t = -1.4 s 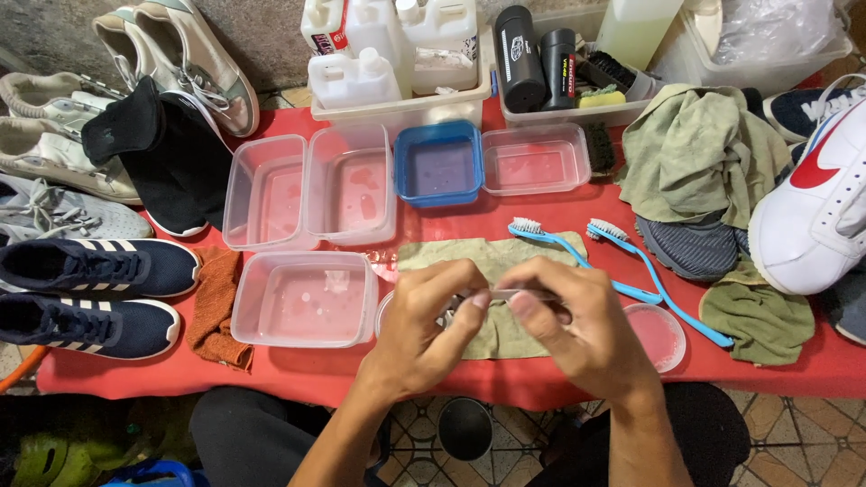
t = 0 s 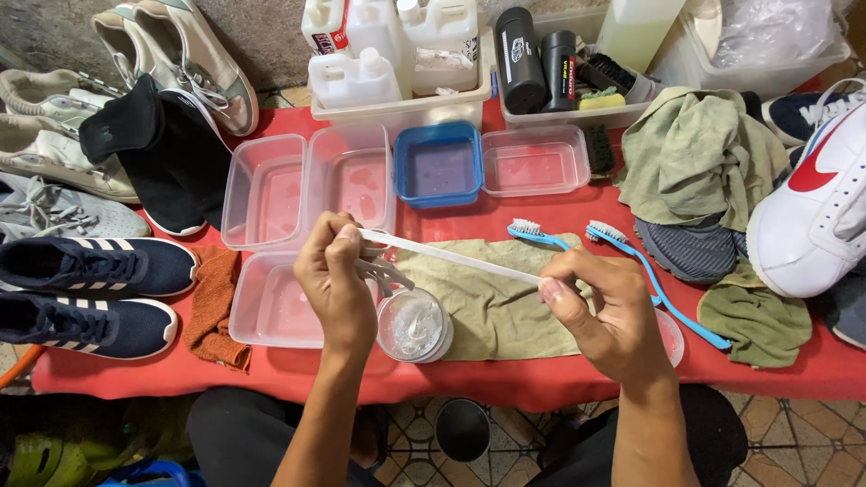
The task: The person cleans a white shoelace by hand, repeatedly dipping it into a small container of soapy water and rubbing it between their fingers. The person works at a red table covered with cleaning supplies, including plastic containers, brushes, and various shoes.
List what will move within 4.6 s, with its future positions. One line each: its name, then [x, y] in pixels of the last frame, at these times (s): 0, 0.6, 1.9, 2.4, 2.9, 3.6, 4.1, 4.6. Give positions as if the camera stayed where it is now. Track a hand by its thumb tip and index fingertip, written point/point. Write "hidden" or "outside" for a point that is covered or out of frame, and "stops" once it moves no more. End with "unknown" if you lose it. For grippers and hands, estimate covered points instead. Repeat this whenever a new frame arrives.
white shoelace: [453, 257] [444, 255] [499, 239] [557, 253] [518, 277] [511, 259] [502, 254] [513, 262]
left hand: [347, 229]/[360, 253] [326, 239]/[342, 261] [452, 218]/[449, 224] [519, 237]/[524, 233] [470, 264]/[469, 241] [488, 258]/[501, 256] [466, 248]/[485, 241] [511, 261]/[500, 264]
right hand: [549, 283]/[548, 309] [562, 264]/[549, 283] [627, 239]/[614, 240] [626, 234]/[610, 237] [566, 255]/[547, 259] [558, 254]/[554, 259] [561, 256]/[557, 263] [531, 263]/[534, 276]

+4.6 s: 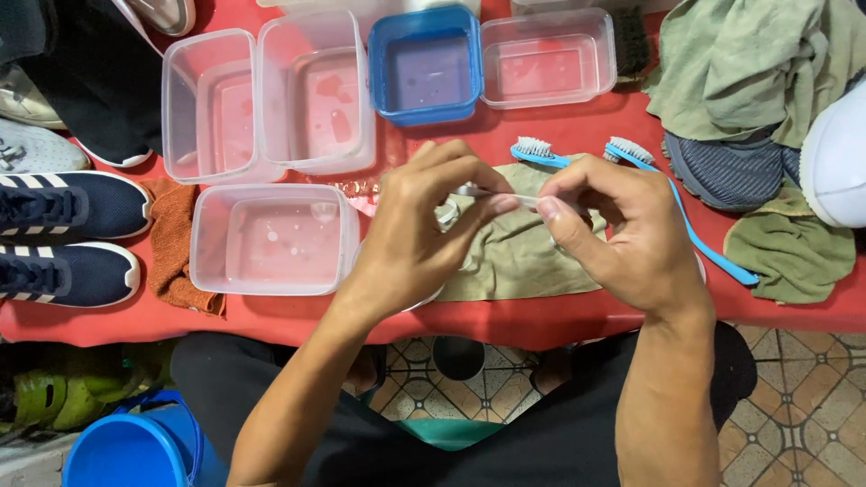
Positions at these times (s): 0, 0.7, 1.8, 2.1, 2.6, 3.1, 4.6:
white shoelace: [521, 200] [506, 178] [489, 169] [476, 157] [462, 153] [518, 203] [523, 200]
left hand: [519, 200]/[505, 203] [474, 172]/[470, 164] [439, 150]/[426, 165] [403, 130]/[392, 146] [360, 118]/[354, 135] [498, 207]/[521, 172] [510, 209]/[531, 194]
right hand: [543, 200]/[546, 215] [566, 195]/[567, 204] [554, 192]/[556, 204] [562, 190]/[562, 199] [570, 191]/[570, 200] [542, 202]/[540, 210] [542, 195]/[550, 193]

